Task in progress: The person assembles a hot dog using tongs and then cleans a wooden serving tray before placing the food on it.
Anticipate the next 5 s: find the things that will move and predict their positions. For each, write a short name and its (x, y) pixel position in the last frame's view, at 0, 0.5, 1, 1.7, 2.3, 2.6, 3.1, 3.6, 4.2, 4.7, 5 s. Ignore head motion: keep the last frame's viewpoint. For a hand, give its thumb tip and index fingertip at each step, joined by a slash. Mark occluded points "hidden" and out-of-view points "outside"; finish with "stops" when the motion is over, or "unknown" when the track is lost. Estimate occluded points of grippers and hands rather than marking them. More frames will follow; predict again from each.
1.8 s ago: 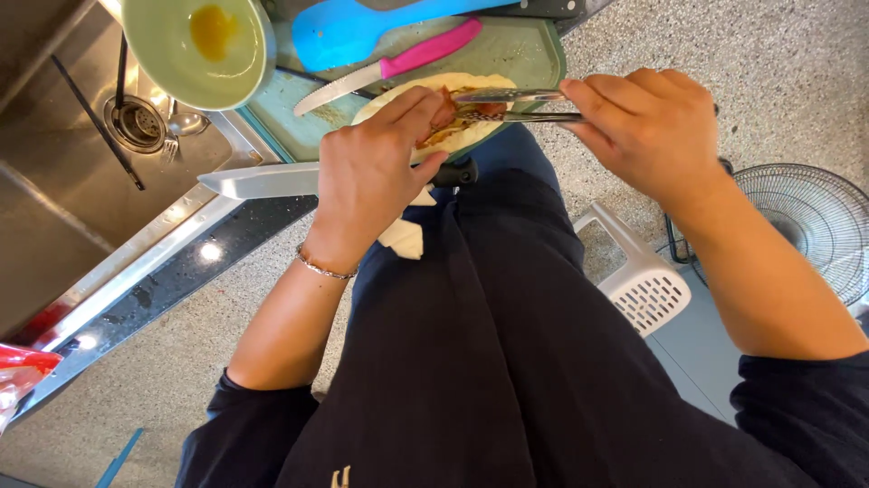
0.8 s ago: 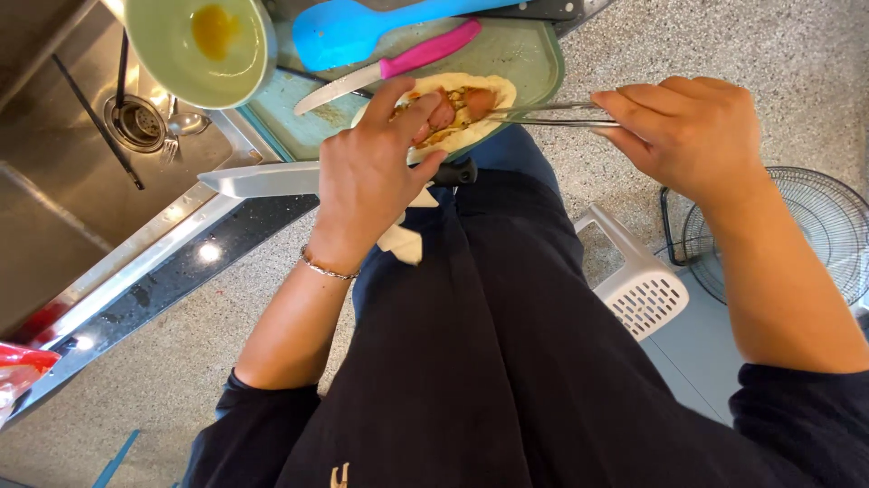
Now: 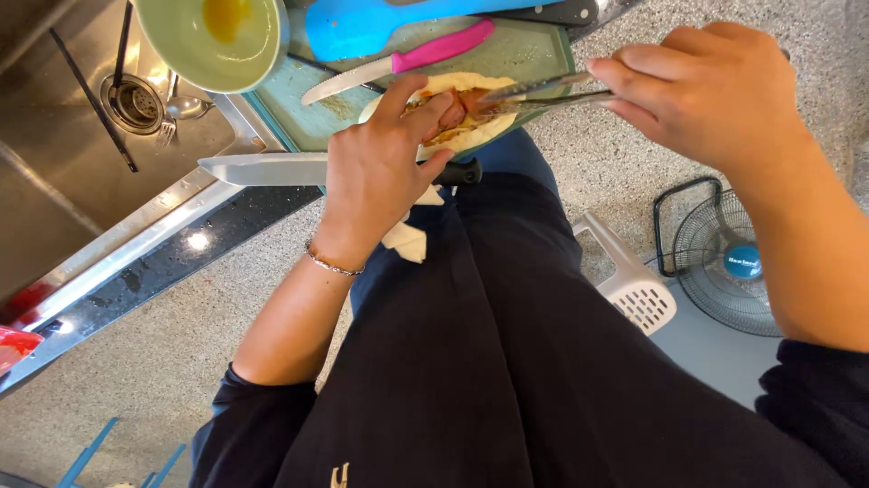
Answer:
metal tongs: (577, 88) (583, 101) (577, 103) (482, 115) (536, 101) (504, 111) (663, 64) (364, 175) (47, 141) (72, 134) (173, 135)
crumpled paper napkin: (406, 237) (410, 237) (402, 238) (365, 247) (372, 229) (367, 224) (348, 230) (321, 287) (34, 245) outside outside
sausage pieces: (462, 108) (465, 108) (463, 110) (423, 128) (435, 121) (444, 106) stops
left hand: (447, 155)/(446, 101) (448, 154)/(451, 104) (449, 157)/(450, 104) (387, 169)/(367, 140) (406, 159)/(385, 140) (403, 155)/(382, 136) (348, 138)/(338, 131) (222, 295)/(258, 280) (51, 279)/outside outside outside
right hand: (609, 101)/(603, 68) (619, 119)/(616, 78) (604, 124)/(594, 83) (513, 120)/(495, 84) (562, 128)/(550, 78) (534, 124)/(515, 84) (614, 139)/(651, 75) (392, 250)/(342, 188) (46, 241)/outside (89, 174)/(32, 122) (191, 146)/(177, 130)

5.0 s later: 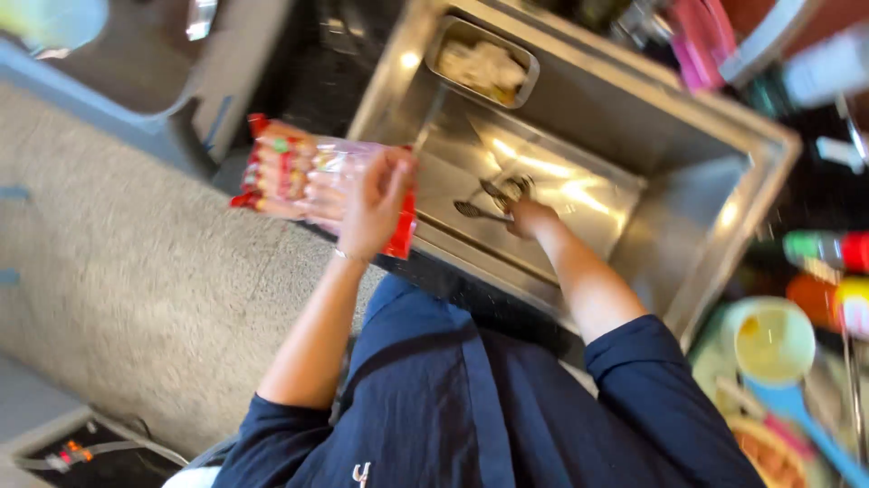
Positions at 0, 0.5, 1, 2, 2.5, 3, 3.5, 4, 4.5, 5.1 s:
metal tongs: (496, 206) (513, 211) hidden hidden hidden (530, 268) hidden hidden hidden hidden
wooden serving tray: hidden hidden outside outside (303, 51) (458, 296) (486, 447) outside outside outside
left hand: (403, 160)/(409, 160) (299, 158)/(310, 173) outside outside (265, 91)/(253, 46) (397, 256)/(438, 225) (478, 362)/(489, 372) outside outside outside
right hand: (509, 229)/(508, 212) (516, 202)/(520, 208) outside outside (428, 207)/(440, 226) (512, 388)/(501, 345) outside/(519, 475) outside outside outside

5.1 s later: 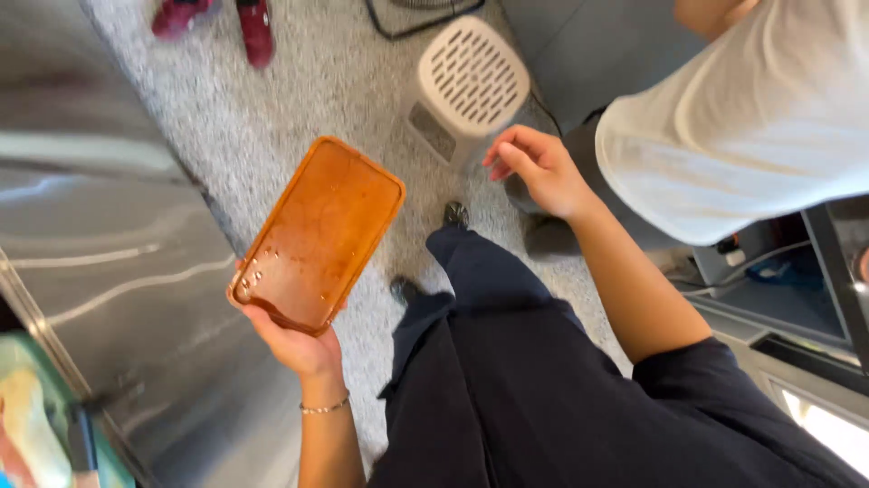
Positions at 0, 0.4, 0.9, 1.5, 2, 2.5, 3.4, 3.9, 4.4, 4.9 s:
wooden serving tray: (318, 235) (338, 87) outside outside outside outside outside outside outside outside
left hand: (242, 313)/(243, 267) (265, 148)/(269, 118) outside outside outside outside outside outside outside outside
right hand: (502, 151)/(492, 159) (537, 6)/(517, 27) outside outside outside outside outside outside outside outside

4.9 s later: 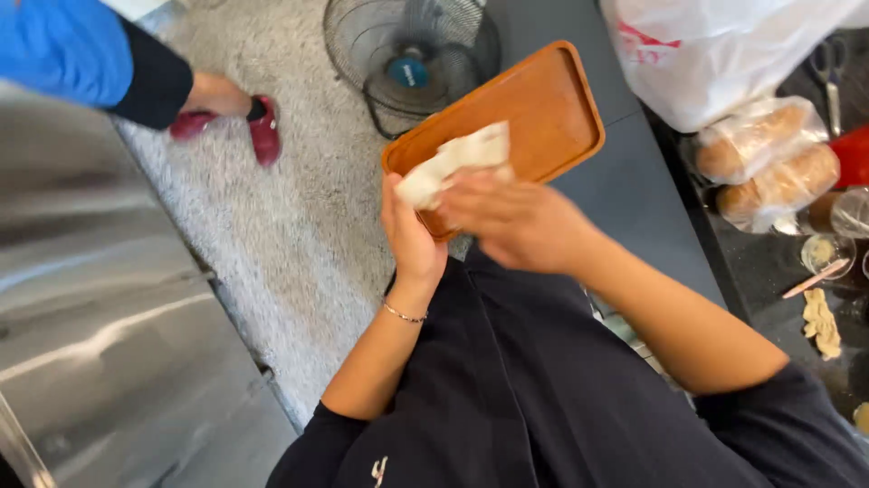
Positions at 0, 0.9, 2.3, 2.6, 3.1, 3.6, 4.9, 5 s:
wooden serving tray: (502, 129) (389, 275) (266, 438) (213, 396) (198, 352) (185, 375) (206, 392) (188, 425)
white paper napkin: (455, 165) (382, 227) (216, 432) (170, 427) hidden hidden (180, 449) (119, 433)
left hand: (394, 182)/(408, 170) (331, 259)/(339, 239) (218, 483)/(233, 447) (167, 469)/(189, 433) (143, 421)/(210, 364) (169, 361)/(205, 330) outside/(198, 470) (205, 480)/(147, 442)
right hand: (480, 229)/(444, 210) (407, 230)/(386, 221) (255, 374)/(274, 368) (189, 339)/(204, 330) (173, 293)/(185, 284) (125, 365)/(80, 344) (270, 425)/(235, 391) (257, 442)/(228, 390)

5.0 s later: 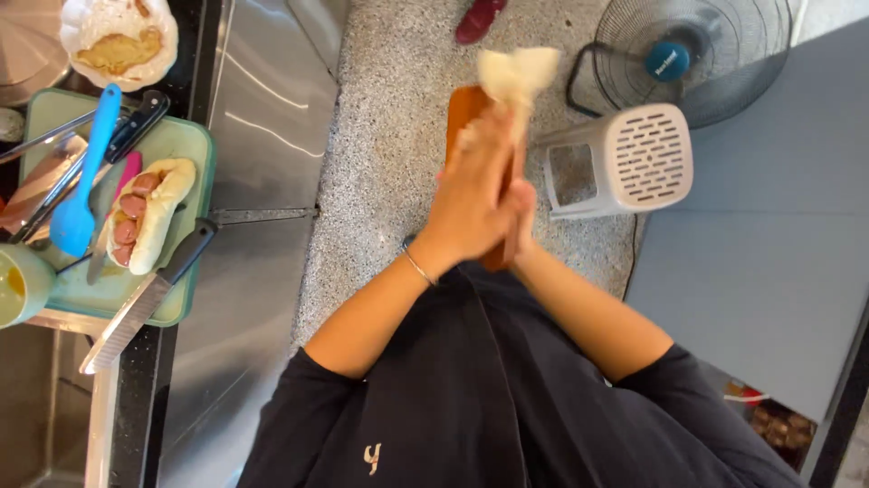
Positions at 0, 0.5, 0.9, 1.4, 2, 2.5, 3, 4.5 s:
wooden serving tray: (472, 142) (601, 41) outside outside (447, 31) (208, 240) (116, 203) (197, 231)
white paper napkin: (516, 79) (499, 171) (608, 46) (516, 55) (352, 101) (173, 187) hidden (185, 297)
left hand: (529, 187)/(508, 112) (473, 168)/(475, 151) (582, 101)/(597, 44) (517, 88)/(520, 76) (354, 144)/(355, 128) (165, 270)/(208, 246) (84, 313)/(135, 321) (143, 298)/(190, 280)
right hand: (556, 198)/(522, 143) (675, 45)/(563, 5) (661, 1)/outside outside (441, 152)/(409, 44) (275, 275)/(161, 198) (159, 125)/(160, 150) (204, 228)/(228, 182)

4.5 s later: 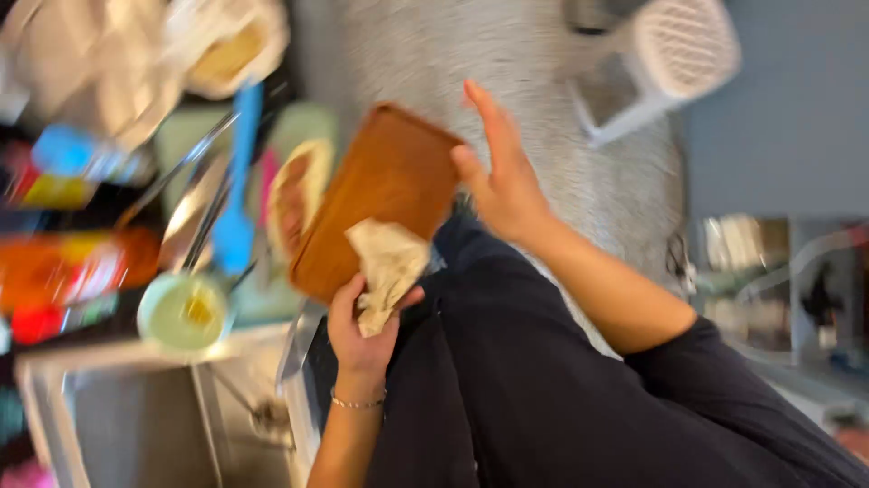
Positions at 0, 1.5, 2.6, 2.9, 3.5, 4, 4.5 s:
wooden serving tray: (377, 201) (561, 158) (485, 286) (655, 164) outside outside outside
white paper napkin: (386, 268) (597, 120) hidden hidden hidden hidden hidden
left hand: (353, 279)/(381, 254) (523, 208)/(517, 188) (419, 333)/(433, 295) (610, 182)/(609, 159) outside outside outside
right hand: (452, 147)/(473, 86) (619, 141)/(614, 138) (600, 217)/(580, 218) outside/(852, 119) outside unknown

